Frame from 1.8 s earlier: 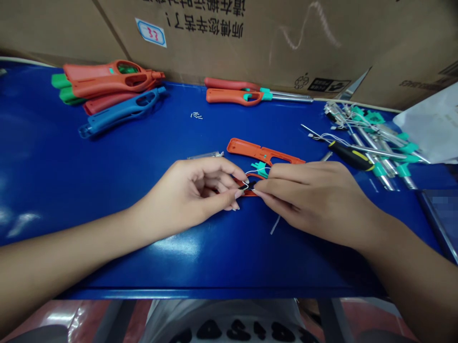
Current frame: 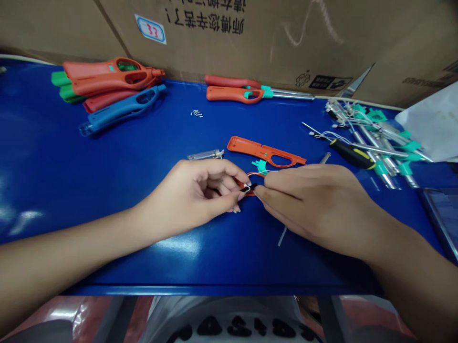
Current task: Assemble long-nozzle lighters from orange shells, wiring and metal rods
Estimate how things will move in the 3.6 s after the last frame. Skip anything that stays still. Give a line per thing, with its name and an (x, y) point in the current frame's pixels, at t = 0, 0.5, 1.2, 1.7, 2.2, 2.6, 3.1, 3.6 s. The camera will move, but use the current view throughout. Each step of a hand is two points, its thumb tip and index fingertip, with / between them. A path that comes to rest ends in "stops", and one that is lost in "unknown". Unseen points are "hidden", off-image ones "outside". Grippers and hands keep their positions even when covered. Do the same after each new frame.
left hand: (247, 199)/(248, 189) (247, 199)/(248, 188) (245, 199)/(248, 189) (248, 199)/(249, 189) (246, 200)/(250, 189) (248, 202)/(251, 189) (247, 202)/(251, 186) (244, 197)/(256, 183)
right hand: (272, 189)/(280, 208) (270, 190)/(274, 204) (268, 194)/(266, 203) (266, 194)/(264, 200) (269, 192)/(264, 196) (269, 189)/(270, 201) (272, 187)/(268, 195) (270, 191)/(269, 193)

